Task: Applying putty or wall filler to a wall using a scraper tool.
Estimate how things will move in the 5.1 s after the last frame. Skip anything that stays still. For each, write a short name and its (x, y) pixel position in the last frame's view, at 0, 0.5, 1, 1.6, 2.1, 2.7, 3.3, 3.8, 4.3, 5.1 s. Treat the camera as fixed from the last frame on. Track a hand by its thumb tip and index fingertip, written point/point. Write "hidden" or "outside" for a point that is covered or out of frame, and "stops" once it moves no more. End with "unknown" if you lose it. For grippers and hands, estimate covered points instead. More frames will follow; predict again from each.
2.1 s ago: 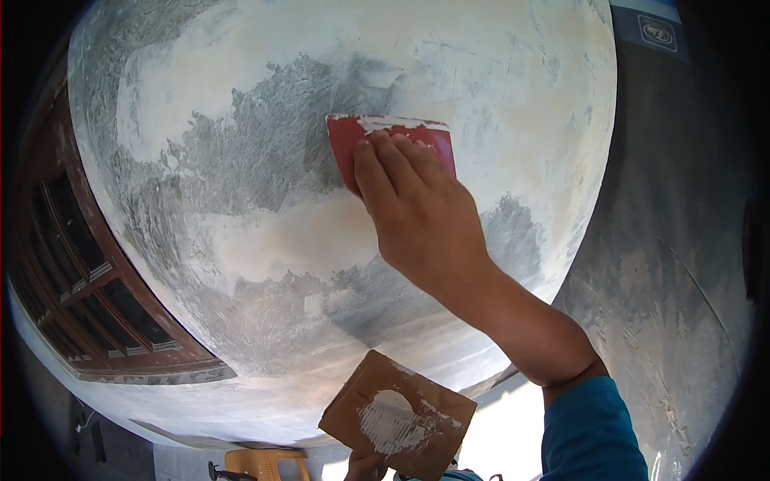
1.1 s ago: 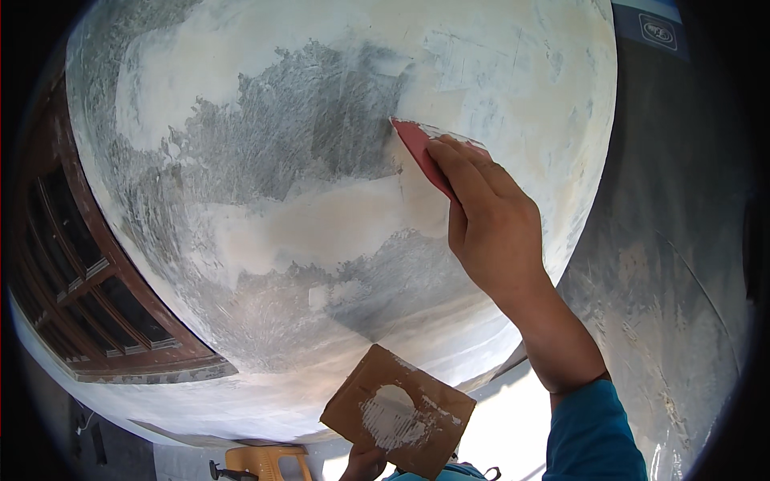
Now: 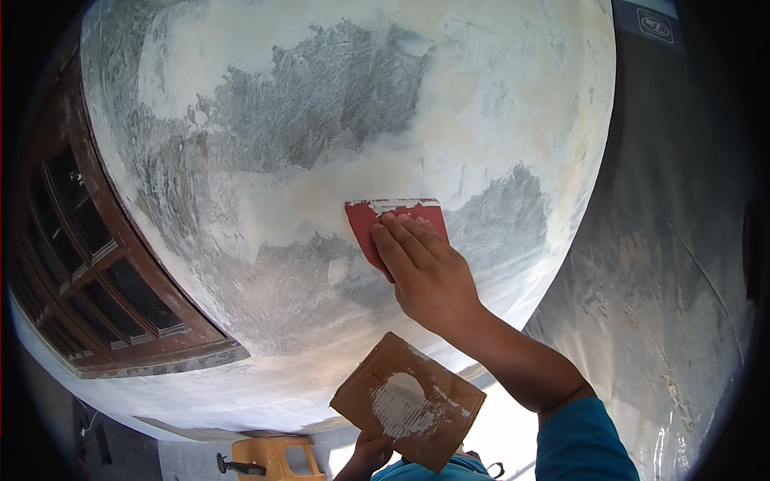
red plastic putty scraper: (392, 228) (426, 178) (420, 160) (380, 188) (428, 177) (422, 264) (398, 294) (513, 369) (580, 380) (586, 386)
brown cardboard putty palette: (408, 402) (396, 400) (399, 400) (397, 399) (396, 401) (394, 398) (405, 403) (433, 392) (511, 401) (546, 402)
left hand: (390, 445)/(392, 412) (379, 442)/(379, 407) (378, 440)/(380, 407) (382, 443)/(381, 410) (376, 445)/(379, 407) (377, 442)/(378, 402) (392, 441)/(394, 412) (430, 437)/(429, 404) (490, 449)/(500, 419) (534, 439)/(542, 415)
right hand: (400, 257)/(384, 228) (427, 212)/(411, 178) (426, 198)/(406, 158) (382, 232)/(366, 191) (438, 221)/(417, 183) (425, 299)/(410, 274) (403, 327)/(384, 306) (526, 383)/(524, 361) (591, 375)/(588, 361) (597, 380)/(595, 368)

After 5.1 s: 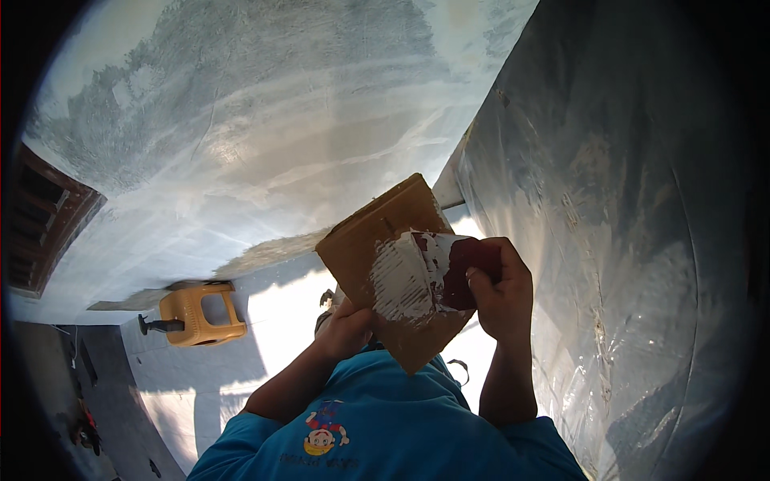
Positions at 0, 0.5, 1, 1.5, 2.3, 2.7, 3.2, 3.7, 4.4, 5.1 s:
red plastic putty scraper: (452, 271) (442, 281) (443, 280) (449, 281) (461, 278) (451, 253) (443, 285) (450, 278) (454, 283) (465, 270)
brown cardboard putty palette: (401, 272) (403, 272) (400, 270) (401, 268) (396, 273) (400, 281) (396, 278) (401, 274) (395, 270) (382, 260)
left hand: (375, 320)/(393, 290) (378, 321)/(397, 290) (384, 332)/(405, 301) (390, 334)/(408, 313) (370, 339)/(389, 307) (376, 334)/(394, 315) (375, 334)/(392, 312) (374, 328)/(390, 307) (367, 331)/(385, 304) (365, 323)/(376, 300)
right hand: (472, 270)/(473, 249) (460, 278)/(460, 252) (461, 282)/(460, 258) (465, 284)/(467, 257) (476, 281)/(477, 255) (473, 263)/(458, 236) (471, 295)/(460, 282) (480, 290)/(475, 273) (483, 289)/(469, 277) (478, 274)/(484, 252)

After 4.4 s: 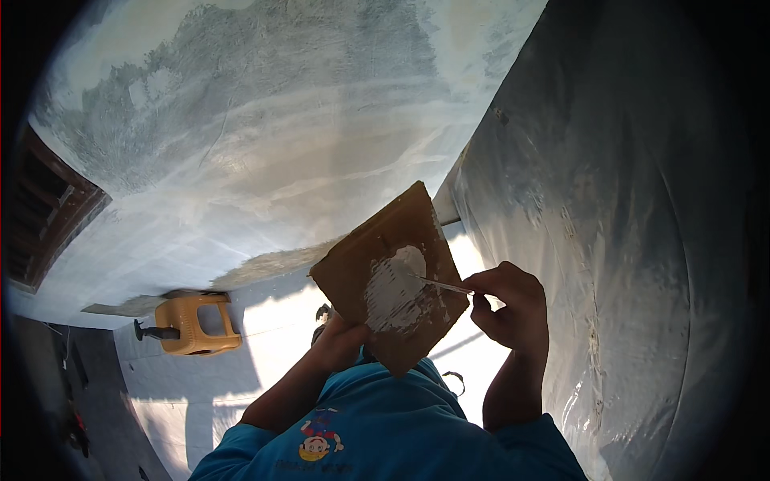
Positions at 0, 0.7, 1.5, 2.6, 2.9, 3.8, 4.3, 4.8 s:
red plastic putty scraper: (451, 287) (461, 276) (439, 287) (431, 290) (430, 298) (442, 278) (391, 229) (496, 61)
brown cardboard putty palette: (393, 279) (381, 269) (381, 265) (379, 264) (379, 264) (378, 262) (334, 250) (311, 223)
left hand: (367, 338)/(384, 311) (364, 330)/(375, 307) (376, 336)/(389, 308) (370, 327)/(371, 320) (362, 329)/(373, 315) (359, 300)/(380, 275) (292, 258)/(313, 244) (264, 227)/(289, 210)
right hand: (479, 293)/(465, 281) (474, 280)/(479, 259) (455, 287)/(457, 267) (444, 293)/(442, 268) (446, 297)/(444, 273) (455, 281)/(454, 260) (402, 245)/(410, 220) (496, 75)/(499, 62)

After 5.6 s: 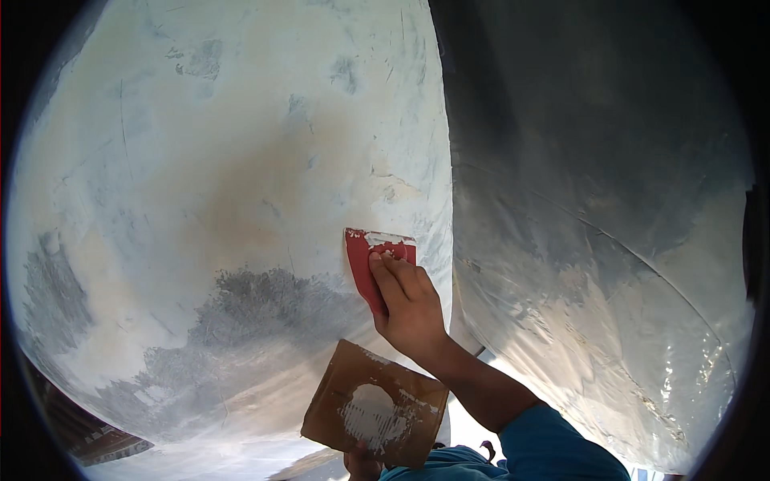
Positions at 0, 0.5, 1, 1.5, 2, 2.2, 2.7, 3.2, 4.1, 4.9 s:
red plastic putty scraper: (378, 262) (368, 281) (384, 271) (402, 256) (390, 267) (408, 182) (415, 202) (389, 242) (393, 219) (399, 242)
brown cardboard putty palette: (374, 405) (377, 403) (381, 402) (383, 405) (384, 404) (391, 403) (387, 403) (385, 405) hidden (390, 402)
left hand: (353, 445)/(351, 422) (359, 442)/(357, 420) (369, 441)/(361, 418) stops
right hand: (382, 295)/(373, 257) (377, 314)/(363, 275) (401, 304)/(388, 266) (425, 276)/(404, 251) (420, 292)/(392, 260) (423, 222)/(398, 176) (435, 242)/(418, 196) (413, 276)/(394, 234) (390, 258)/(382, 215) (405, 271)/(390, 234)

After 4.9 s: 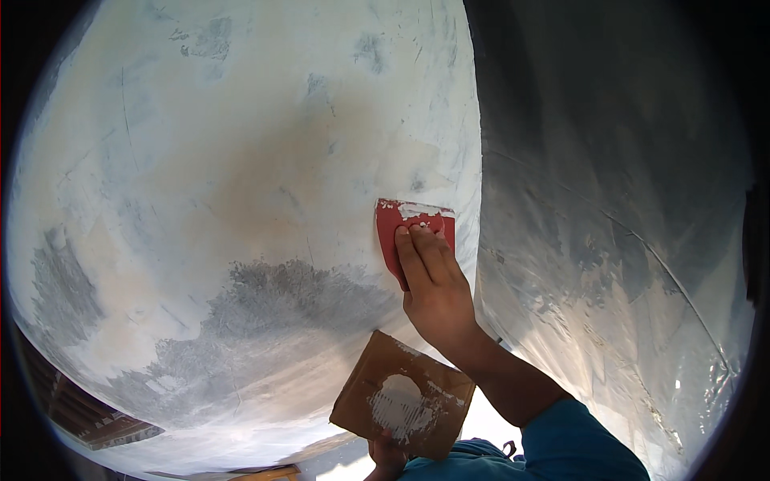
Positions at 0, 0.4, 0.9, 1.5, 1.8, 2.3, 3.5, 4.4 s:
red plastic putty scraper: (414, 233) (429, 192) (429, 200) (396, 233) (399, 171) (418, 194) (469, 444) (514, 350)
brown cardboard putty palette: (402, 396) (406, 396) (404, 397) (397, 401) (390, 405) (381, 412) (409, 461) (432, 425)
left hand: (385, 432)/(378, 408) (385, 432)/(381, 407) (384, 432)/(378, 406) (380, 437)/(370, 411) (376, 440)/(367, 414) (366, 444)/(358, 419) (364, 466)/(390, 452) (390, 439)/(406, 420)
right hand: (420, 263)/(405, 225) (432, 233)/(418, 194) (430, 239)/(417, 199) (397, 270)/(385, 231) (421, 209)/(408, 168) (436, 228)/(420, 186) (476, 459)/(475, 447) (524, 357)/(519, 338)

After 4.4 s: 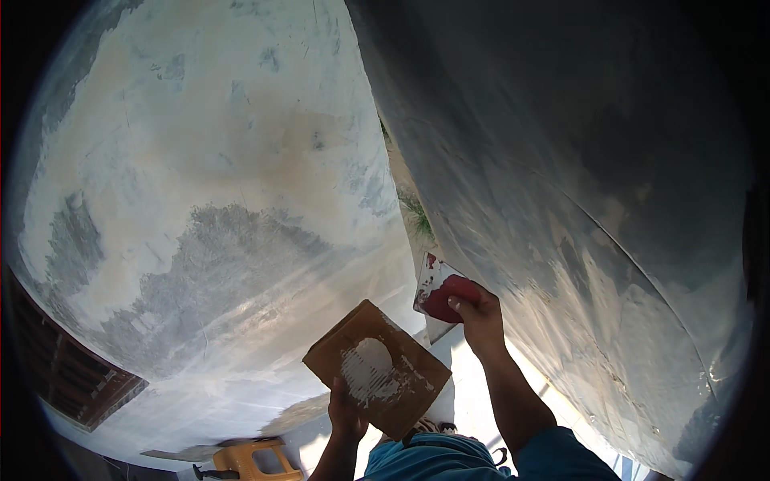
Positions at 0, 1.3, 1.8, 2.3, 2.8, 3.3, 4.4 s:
red plastic putty scraper: (443, 291) (409, 142) (399, 138) (406, 167) (412, 231) (435, 261) (435, 353)
brown cardboard putty palette: (377, 368) (395, 321) (393, 315) (384, 317) (382, 317) (380, 317) (394, 362)
left hand: (335, 377)/(353, 363) (354, 330)/(372, 321) (351, 327)/(369, 316) (344, 332)/(362, 319) (339, 330)/(358, 317) (344, 329)/(362, 318) (370, 383)/(388, 366)
right hand: (452, 299)/(448, 281) (425, 156)/(410, 136) (419, 155)/(407, 138) (415, 187)/(402, 168) (429, 238)/(414, 222) (447, 272)/(447, 253) (445, 352)/(442, 336)

